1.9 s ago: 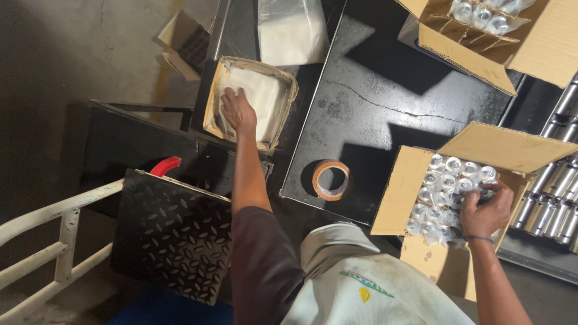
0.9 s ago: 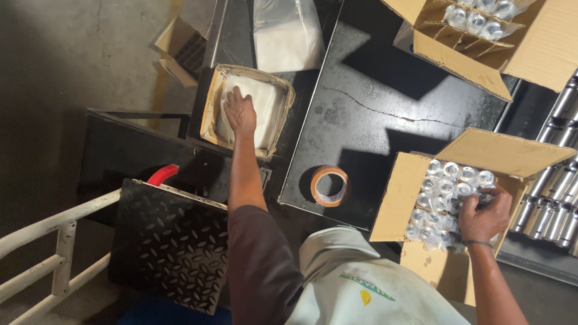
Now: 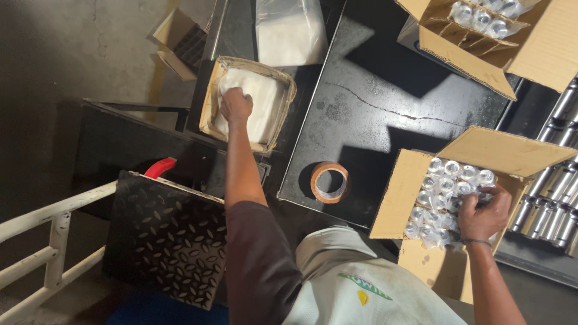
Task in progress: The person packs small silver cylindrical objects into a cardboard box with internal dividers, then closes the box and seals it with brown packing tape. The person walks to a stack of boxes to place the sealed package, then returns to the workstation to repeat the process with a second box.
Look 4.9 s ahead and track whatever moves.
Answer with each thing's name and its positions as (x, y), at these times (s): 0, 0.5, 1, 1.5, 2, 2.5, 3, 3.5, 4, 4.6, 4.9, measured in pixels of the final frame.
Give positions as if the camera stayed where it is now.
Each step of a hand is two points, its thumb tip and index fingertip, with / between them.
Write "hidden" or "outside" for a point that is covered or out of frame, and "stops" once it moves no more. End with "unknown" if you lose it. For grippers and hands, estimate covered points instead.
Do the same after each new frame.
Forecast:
bundle of small plastic bags: (244, 95) (268, 96) (431, 215) (447, 296) (456, 288) (471, 293) (472, 276) (459, 242) (467, 210) (460, 204) (462, 216)
left hand: (250, 94)/(245, 98) (273, 98)/(270, 98) (421, 245)/(421, 228) (421, 296)/(435, 262) (429, 283)/(437, 265) (446, 277)/(459, 270) (418, 232)/(422, 230) (469, 215)/(474, 211) (516, 253)/(506, 240) (478, 184)/(478, 189) (484, 221)/(479, 203)
right hand: (476, 197)/(485, 194) (471, 187)/(480, 185) (443, 221)/(442, 213) (481, 299)/(468, 267) (466, 285)/(460, 275) (481, 313)/(494, 301) (520, 321)/(532, 312) (453, 279)/(474, 265) (437, 219)/(435, 208) (455, 218)/(456, 202) (445, 224)/(434, 226)

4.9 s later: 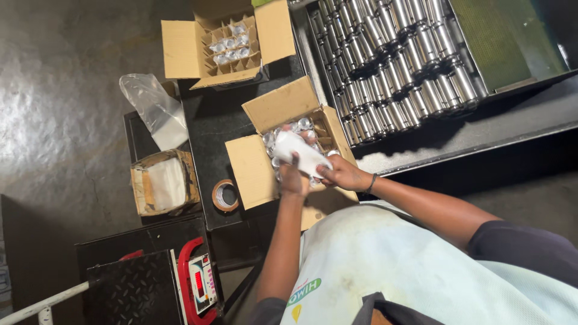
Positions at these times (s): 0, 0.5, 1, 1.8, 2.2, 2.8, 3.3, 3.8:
bundle of small plastic bags: (303, 154) (295, 162) (315, 159) (316, 173) (315, 169) (311, 171) (305, 160) (324, 162)
small clear plastic bag: hidden hidden hidden hidden hidden (357, 164) (325, 160) (342, 153)
left hand: (296, 147)/(297, 139) (290, 147)/(287, 145) (269, 148)/(275, 146) (251, 152)/(255, 151) (317, 157)/(318, 150) (330, 155)/(326, 155) (319, 161)/(315, 161) (335, 158)/(331, 159)
right hand: (316, 169)/(317, 176) (315, 172)/(321, 169) (328, 177)/(325, 176) (338, 184)/(334, 179) (326, 182)/(331, 170) (357, 151)/(357, 156) (405, 129)/(420, 107) (418, 114)/(430, 114)

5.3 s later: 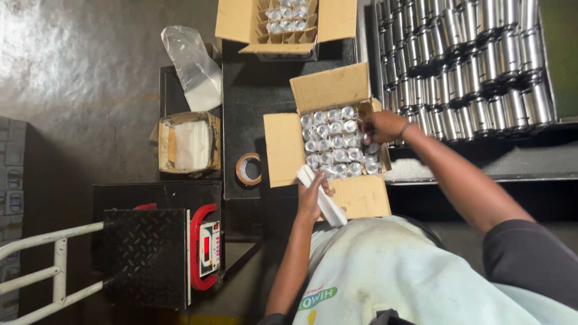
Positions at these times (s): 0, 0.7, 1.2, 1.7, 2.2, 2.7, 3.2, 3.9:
bundle of small plastic bags: (322, 195) (334, 159) (336, 160) (350, 173) (323, 189) (319, 195) (317, 198) (320, 183)
silver metal cylinder: hidden (460, 126) (441, 126) (370, 158) (360, 125) (352, 129) (365, 128) (367, 127)
small clear plastic bag: hidden (356, 160) (351, 149) (348, 138) (355, 125) (352, 129) (365, 128) (367, 127)
left hand: (324, 175)/(322, 174) (351, 162)/(346, 157) (349, 155)/(343, 157) (361, 176)/(362, 174) (326, 165)/(327, 170) (319, 171)/(319, 175) (317, 174)/(316, 177) (320, 166)/(324, 159)
right hand: (363, 147)/(364, 134) (365, 168)/(369, 156) (429, 140)/(445, 145) (379, 165)/(375, 159) (366, 139)/(368, 131) (353, 138)/(358, 127) (361, 134)/(360, 121) (352, 155)/(352, 146)

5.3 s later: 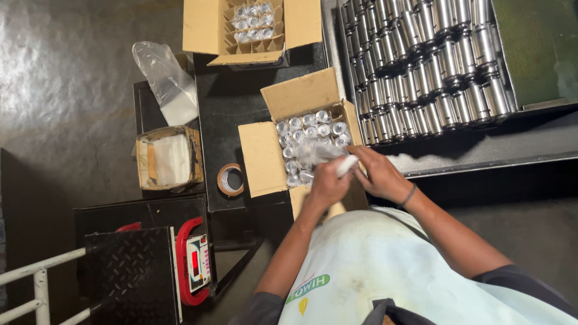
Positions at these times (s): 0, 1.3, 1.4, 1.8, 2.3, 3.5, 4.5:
cardboard box with dividers: (314, 144) (314, 144) (314, 144) (318, 144) (305, 183) (311, 188) (313, 181)
brown packing tape roll: (231, 180) (231, 180) (231, 180) (231, 180) (231, 180) (231, 180) (243, 183)
bundle of small plastic bags: (344, 168) (288, 210) (291, 212) (303, 192) (256, 183) (285, 187) (320, 192)
silver metal cylinder: (336, 152) (342, 114) (342, 114) (342, 114) (342, 114) hidden hidden
small clear plastic bag: (316, 152) (342, 114) (342, 114) (342, 114) (342, 114) hidden hidden
left hand: (345, 161)/(347, 155) (296, 209)/(288, 203) (299, 214)/(291, 204) (311, 177)/(307, 178) (281, 193)/(248, 175) (303, 180)/(297, 163) (324, 199)/(319, 182)
right hand: (358, 163)/(354, 147) (328, 146)/(332, 127) (327, 161)/(330, 135) (375, 168)/(367, 166) (332, 193)/(350, 154) (373, 154)/(360, 156) (243, 203)/(240, 197)

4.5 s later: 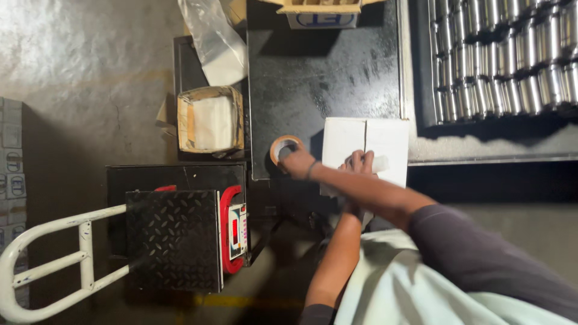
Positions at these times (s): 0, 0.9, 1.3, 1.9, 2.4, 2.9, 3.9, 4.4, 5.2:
cardboard box with dividers: (365, 153) (364, 159) (364, 162) (363, 166) (367, 159) (367, 159) (368, 164) (213, 241) (172, 248)
brown packing tape roll: (286, 150) (382, 143) (370, 148) hidden hidden (357, 215) (286, 157) stops
bundle of small plastic bags: (370, 166) (363, 177) (356, 183) (352, 221) (344, 224) (312, 230) (341, 208) (241, 283) (168, 284)
left hand: (374, 174)/(370, 155) (385, 177)/(366, 156) (386, 176)/(353, 162) (368, 218)/(355, 205) (360, 204)/(357, 204) (325, 224)/(320, 220) (344, 208)/(346, 203) (251, 264)/(238, 267) (167, 272)/(167, 268)
right hand: (284, 171)/(281, 165) (375, 132)/(374, 124) (352, 119)/(353, 112) (333, 132)/(346, 129) (349, 211)/(355, 205) (348, 205)/(352, 207) (402, 109)/(385, 121) (204, 165)/(210, 170) (166, 186)/(170, 188)

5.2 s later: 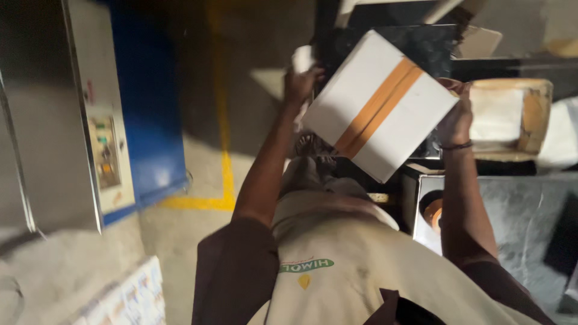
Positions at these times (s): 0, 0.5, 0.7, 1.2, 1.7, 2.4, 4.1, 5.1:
cardboard box with dividers: (379, 106) (368, 152) (316, 213) outside outside outside hidden hidden
bundle of small plastic bags: (303, 63) (316, 156) (288, 215) outside outside outside outside (194, 265)
left hand: (319, 64)/(320, 60) (324, 160)/(324, 154) (294, 213)/(294, 209) outside outside outside outside (205, 270)/(201, 262)
right hand: (451, 87)/(440, 85) (412, 101)/(398, 97) (330, 153)/(318, 152) outside outside outside outside outside

